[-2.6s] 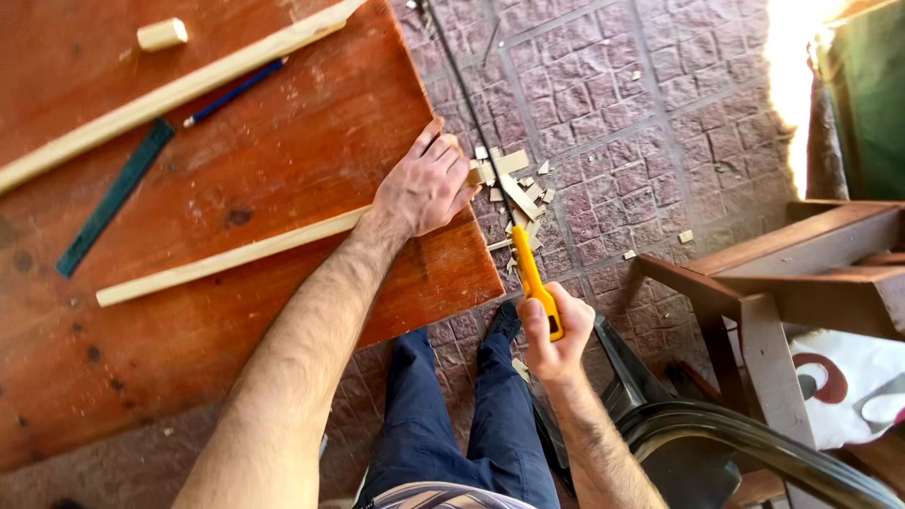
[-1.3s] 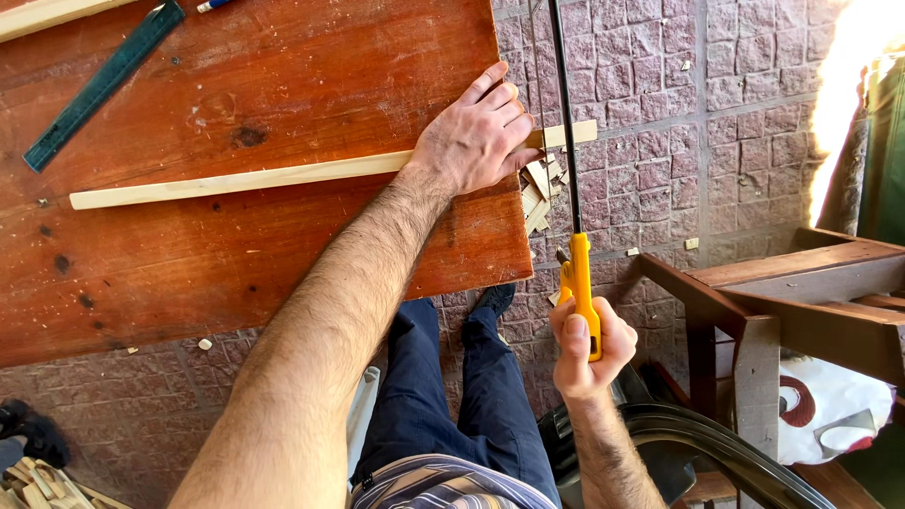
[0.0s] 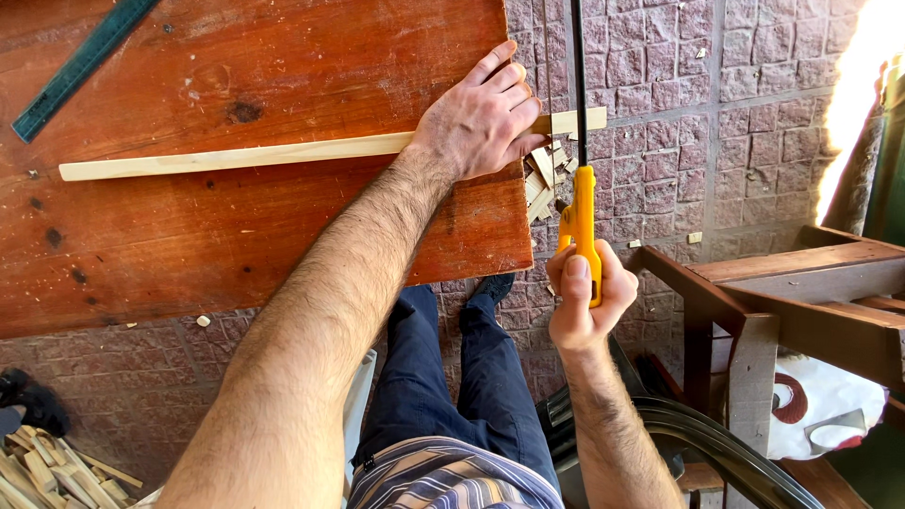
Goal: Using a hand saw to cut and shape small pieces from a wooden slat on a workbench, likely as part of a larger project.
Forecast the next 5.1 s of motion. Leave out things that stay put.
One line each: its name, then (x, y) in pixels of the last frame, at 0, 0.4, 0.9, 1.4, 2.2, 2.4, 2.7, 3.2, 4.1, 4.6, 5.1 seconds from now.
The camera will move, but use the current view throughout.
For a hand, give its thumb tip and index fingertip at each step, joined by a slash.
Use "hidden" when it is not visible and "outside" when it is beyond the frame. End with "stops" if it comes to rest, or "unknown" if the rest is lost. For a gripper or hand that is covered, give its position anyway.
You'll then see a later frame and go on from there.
hacksaw with yellow handle: (584, 174) (586, 243) (586, 174) (585, 214) (581, 160) (589, 224) (590, 186) (592, 205) (594, 137) (602, 168) (601, 222)
right hand: (577, 260)/(562, 278) (576, 319)/(558, 331) (579, 259)/(558, 272) (573, 292)/(552, 308) (573, 248)/(550, 264) (581, 302)/(551, 327) (577, 268)/(552, 294) (585, 287)/(559, 319) (592, 227)/(570, 262) (597, 253)/(568, 284) (595, 300)/(571, 327)

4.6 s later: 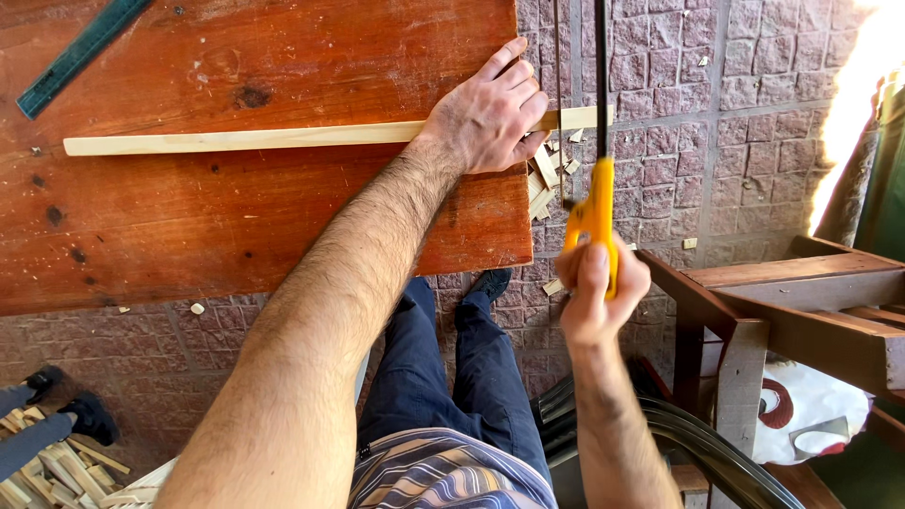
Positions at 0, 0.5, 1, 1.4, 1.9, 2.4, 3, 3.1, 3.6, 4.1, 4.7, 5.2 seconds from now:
hacksaw with yellow handle: (604, 165) (600, 218) (600, 246) (602, 152) (600, 141) (600, 150) (603, 193) (613, 128) (600, 164) (597, 197) (607, 145) (606, 146)
left hand: (550, 139)/(531, 106) (550, 140)/(531, 106) (546, 139)/(524, 107) (548, 138)/(532, 108) (551, 138)/(531, 111) (549, 141)/(528, 113) (551, 136)/(528, 108) (550, 135)/(531, 106) (539, 122)/(526, 109) (546, 129)/(524, 114) stops
right hand: (595, 248)/(566, 278) (592, 294)/(567, 321) (592, 318)/(571, 345) (593, 238)/(560, 266) (589, 227)/(558, 259) (590, 232)/(560, 265) (599, 267)/(570, 302) (613, 214)/(581, 252) (598, 243)/(564, 274) (594, 269)/(560, 305) (599, 226)/(565, 261) (600, 227)/(567, 264)

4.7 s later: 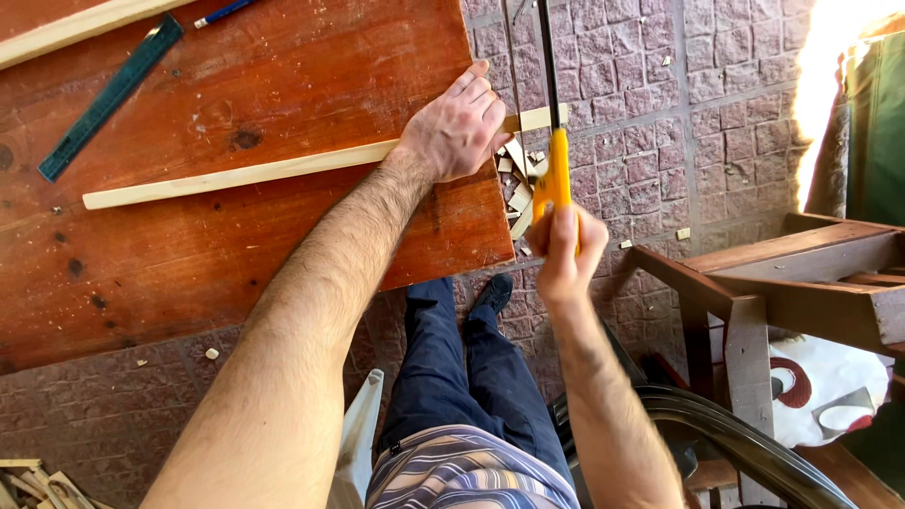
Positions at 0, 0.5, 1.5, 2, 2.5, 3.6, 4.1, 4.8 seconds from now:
hacksaw with yellow handle: (559, 137) (557, 138) (554, 163) (574, 202) (640, 195) (567, 204) (562, 208) (568, 223)
short thin wooden slat: (327, 161) (324, 162) (316, 161) (313, 164) (324, 174) (333, 185) stops
left hand: (514, 137)/(493, 118) (514, 136)/(491, 121) (513, 137)/(492, 125) (517, 137)/(494, 120) (508, 116)/(487, 105) (520, 147)/(487, 142) (515, 150)/(488, 132) (519, 148)/(490, 132)
right hand: (562, 210)/(539, 248) (562, 210)/(540, 250) (558, 229)/(533, 268) (591, 282)/(560, 312) (644, 288)/(613, 320) (582, 281)/(566, 310) (576, 280)/(564, 311) (577, 293)/(564, 319)

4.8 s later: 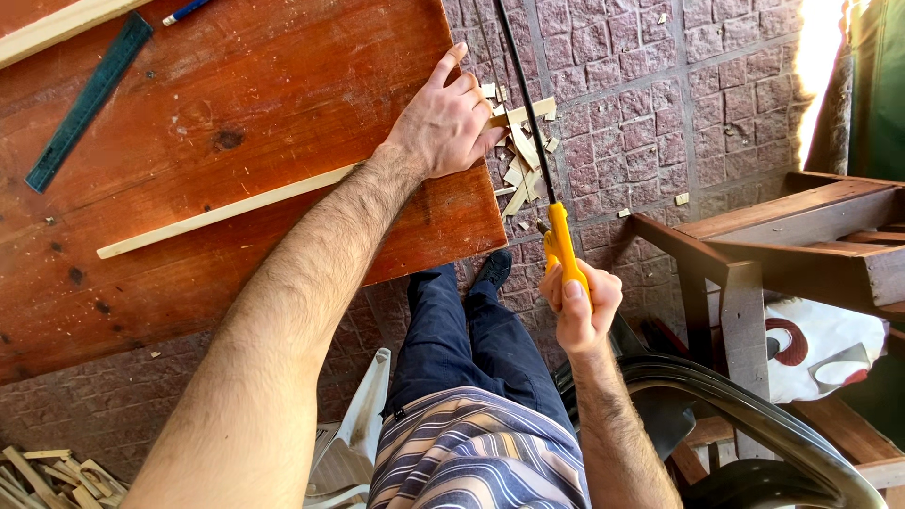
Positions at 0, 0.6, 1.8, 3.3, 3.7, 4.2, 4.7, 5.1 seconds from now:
hacksaw with yellow handle: (557, 211) (556, 210) (549, 171) (550, 165) (560, 200) (564, 224) (553, 173) (534, 123)
right hand: (568, 281)/(557, 305) (568, 280)/(560, 306) (560, 247)/(550, 277) (559, 241)/(549, 273) (570, 274)/(562, 301) (573, 294)/(564, 321) (563, 246)/(555, 281) (545, 203)/(532, 240)

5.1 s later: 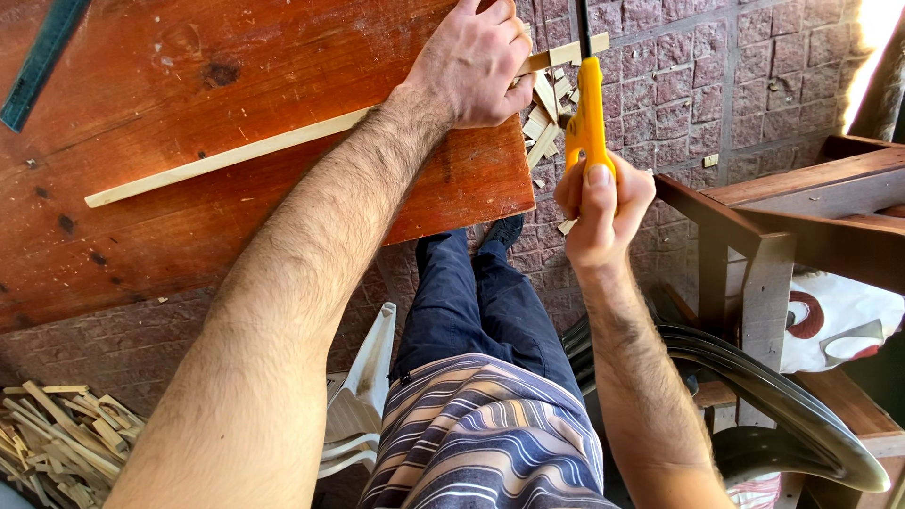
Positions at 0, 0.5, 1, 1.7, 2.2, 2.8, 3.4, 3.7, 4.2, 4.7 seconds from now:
hacksaw with yellow handle: (590, 66) (601, 177) (592, 111) (600, 203) (599, 223) (596, 223) (593, 152) (607, 204) (597, 219) (599, 176)
short thin wooden slat: (348, 122) (348, 121) (347, 120) (339, 124) (332, 126) stops
left hand: (539, 78)/(520, 45) (542, 77)/(516, 50) (543, 77)/(522, 44) (539, 78)/(515, 50) (539, 79)/(508, 52) (540, 77)/(510, 47) (537, 72)/(512, 44) (542, 79)/(508, 55) stops
right hand: (594, 167)/(570, 208) (606, 258)/(588, 291) (598, 203)/(571, 237) (604, 276)/(591, 308) (602, 297)/(588, 325) (599, 296)/(583, 323) (598, 231)/(572, 266) (615, 277)/(585, 312) (607, 289)/(588, 326) (608, 257)/(584, 298)

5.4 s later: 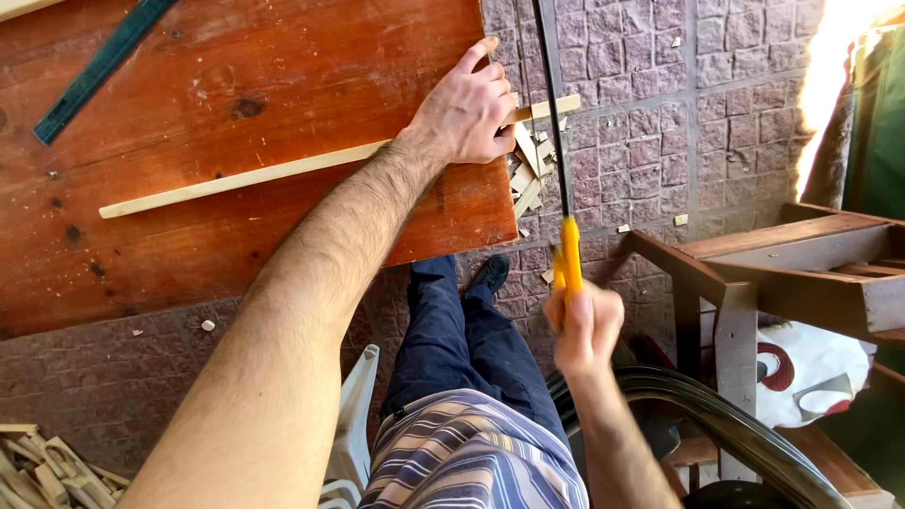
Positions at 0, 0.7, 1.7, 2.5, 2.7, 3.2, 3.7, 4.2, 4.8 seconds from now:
hacksaw with yellow handle: (568, 225) (569, 110) (556, 104) (571, 221) (560, 115) (565, 106) (565, 114) (563, 112) (558, 119)
short thin wooden slat: (341, 157) (339, 159) (322, 161) (339, 160) stops
right hand: (578, 290)/(558, 329) (579, 184)/(555, 235) (570, 177)/(546, 230) (582, 281)/(554, 319) (573, 187)/(547, 236) (584, 177)/(553, 232) (582, 183)/(554, 240) (576, 183)/(545, 238) (569, 187)/(546, 238)

